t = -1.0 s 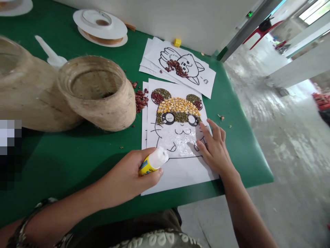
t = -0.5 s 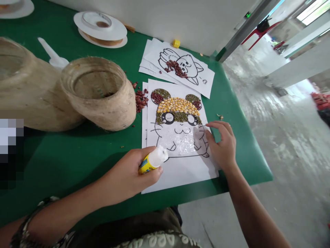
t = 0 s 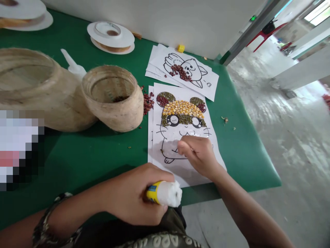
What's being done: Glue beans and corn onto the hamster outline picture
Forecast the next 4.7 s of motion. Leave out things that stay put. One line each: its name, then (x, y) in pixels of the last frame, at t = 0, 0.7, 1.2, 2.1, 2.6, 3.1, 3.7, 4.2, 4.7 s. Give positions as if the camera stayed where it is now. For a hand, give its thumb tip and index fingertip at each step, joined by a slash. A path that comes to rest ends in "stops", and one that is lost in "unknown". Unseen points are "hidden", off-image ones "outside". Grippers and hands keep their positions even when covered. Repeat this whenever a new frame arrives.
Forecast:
yellow and white glue stick: (164, 194) (163, 170) (163, 168) (161, 165) stops
small green mung bean: hidden hidden (180, 147) (170, 158) (170, 159) (170, 158) (172, 162) (177, 160) (215, 135)
left hand: (157, 202)/(155, 199) (165, 181)/(160, 181) (168, 180)/(162, 182) (169, 176)/(166, 179) (169, 176)/(166, 178) (169, 177)/(163, 180) (168, 174)/(164, 176) (167, 174)/(164, 177) (169, 175)/(159, 178)
right hand: (176, 143)/(180, 155) (165, 150)/(161, 152) (180, 148)/(180, 147) (172, 166)/(165, 159) (171, 168)/(166, 162) (172, 166)/(168, 165) (176, 164)/(174, 162) (177, 159)/(176, 159) (216, 133)/(216, 132)

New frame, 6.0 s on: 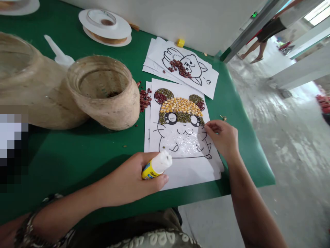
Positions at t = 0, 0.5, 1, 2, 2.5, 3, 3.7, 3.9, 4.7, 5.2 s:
yellow and white glue stick: (157, 165) (157, 166) (157, 166) (159, 176) (157, 166) (155, 167) (144, 148) (144, 149) (149, 162) (148, 162)
small green mung bean: (163, 147) (163, 147) (163, 147) (162, 147) (175, 142) (166, 156) (170, 142) (170, 142) (158, 151) (155, 154)
left hand: (164, 176)/(155, 179) (164, 177)/(154, 180) (164, 177)/(154, 181) (164, 188)/(156, 188) (165, 180)/(155, 184) (167, 182)/(157, 184) (160, 158)/(148, 164) (161, 161)/(147, 165) (159, 173)/(154, 177) (155, 175)/(152, 180)
right hand: (207, 128)/(204, 128) (207, 128)/(204, 128) (207, 130)/(206, 131) (163, 151)/(161, 152) (176, 144)/(172, 145) (174, 165)/(166, 159) (172, 150)/(168, 138) (172, 145)/(167, 141) (167, 154)/(156, 151) (161, 161)/(151, 153)

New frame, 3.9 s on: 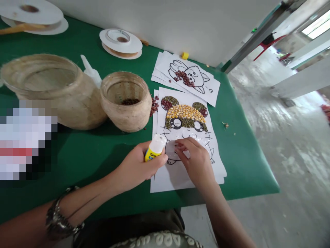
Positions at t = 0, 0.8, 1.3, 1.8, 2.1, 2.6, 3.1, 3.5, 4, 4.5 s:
yellow and white glue stick: (155, 148) (160, 159) (159, 160) (159, 161) (160, 161) (160, 161) (160, 157) (160, 157) (156, 151) (154, 148)
small green mung bean: (176, 145) (169, 149) (167, 151) (168, 153) (168, 153) (169, 154) (173, 152) (173, 153) (182, 135) (172, 130)
left hand: (169, 159)/(158, 162) (168, 169)/(164, 172) (164, 171)/(163, 174) (164, 171)/(163, 173) (165, 172)/(165, 173) (165, 172)/(165, 173) (167, 166)/(166, 170) (167, 166)/(167, 169) (166, 159)/(159, 164) (165, 158)/(157, 160)
right hand: (178, 148)/(173, 144) (176, 153)/(168, 149) (171, 158)/(165, 150) (171, 160)/(167, 153) (172, 161)/(168, 156) (173, 159)/(169, 155) (176, 154)/(172, 151) (171, 156)/(170, 152) (184, 141)/(180, 138) (175, 130)/(170, 132)

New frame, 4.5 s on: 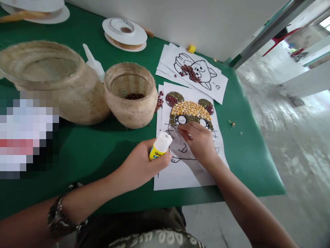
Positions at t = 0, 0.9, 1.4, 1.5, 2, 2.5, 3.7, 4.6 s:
yellow and white glue stick: (160, 147) (161, 148) (161, 147) (161, 147) (161, 148) (161, 149) (147, 145) (112, 143)
left hand: (171, 157)/(163, 159) (169, 157)/(163, 162) (169, 157)/(163, 161) (170, 158)/(163, 162) (171, 157)/(163, 160) (173, 156)/(164, 161) (153, 158)/(148, 152) (108, 159)/(103, 157)
right hand: (180, 128)/(176, 130) (178, 128)/(175, 129) (177, 128)/(175, 132) (177, 128)/(174, 132) (180, 132)/(176, 134) (192, 125)/(195, 129) (209, 124)/(216, 133) (201, 119)/(205, 129)

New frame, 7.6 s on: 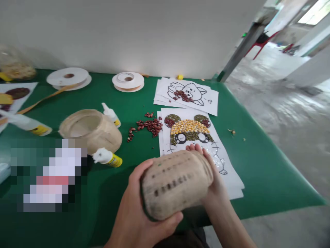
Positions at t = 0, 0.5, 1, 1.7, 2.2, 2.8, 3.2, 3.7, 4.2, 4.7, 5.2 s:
yellow and white glue stick: (108, 158) (108, 158) (108, 158) (108, 158) (108, 158) (108, 158) (108, 158) (108, 158) (81, 215) (111, 163) (118, 153)
beige jar of mixed beans: (177, 184) (162, 194) (153, 195) (156, 178) (151, 153) (147, 128) (147, 130) (143, 130) stops
handful of red beans and corn kernels: hidden (195, 168) (188, 171) (198, 157) (203, 161) (200, 168) (201, 171) (199, 171) (191, 170) (189, 175) (188, 174)
left hand: (175, 204)/(152, 163) (158, 212)/(145, 170) (149, 210)/(143, 171) (165, 200)/(142, 165) (152, 168)/(149, 149) (160, 151)/(138, 128) (158, 148)/(133, 129) (147, 166)/(133, 147) (131, 195)/(133, 187) (123, 186)/(144, 176) (122, 169)/(136, 163)
right hand: (202, 148)/(195, 148) (198, 151)/(190, 152) (194, 151)/(189, 148) (202, 141)/(207, 133) (207, 147)/(214, 138) (203, 152)/(210, 145) (202, 154)/(211, 149) (200, 155)/(208, 149) (193, 158)/(197, 149) (190, 158)/(194, 151) (190, 157)/(194, 152)

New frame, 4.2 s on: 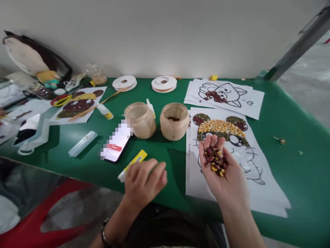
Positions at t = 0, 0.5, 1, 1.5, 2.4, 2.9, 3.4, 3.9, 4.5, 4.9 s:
yellow and white glue stick: (133, 165) (150, 141) (154, 136) (156, 137) (158, 136) (168, 144) (168, 140) (142, 148) (156, 147) (156, 147)
handful of red beans and corn kernels: (216, 161) (213, 163) (212, 163) (213, 163) (214, 163) (215, 164) (211, 166) (210, 165) (212, 169) (212, 170)
left hand: (162, 165)/(164, 160) (156, 159)/(171, 158) (156, 147)/(165, 147) (161, 154)/(164, 154) (163, 145)/(155, 150) (162, 154)/(158, 150) (168, 149)/(163, 145) (145, 155)/(140, 157) (147, 157)/(148, 151) (146, 127)/(140, 100)
right hand: (219, 152)/(224, 140) (216, 151)/(220, 141) (216, 151)/(221, 142) (216, 150)/(222, 143) (218, 151)/(224, 146) (217, 152)/(223, 145) (216, 153)/(220, 148) (214, 153)/(217, 147) (215, 159)/(219, 150) (216, 159)/(219, 151)

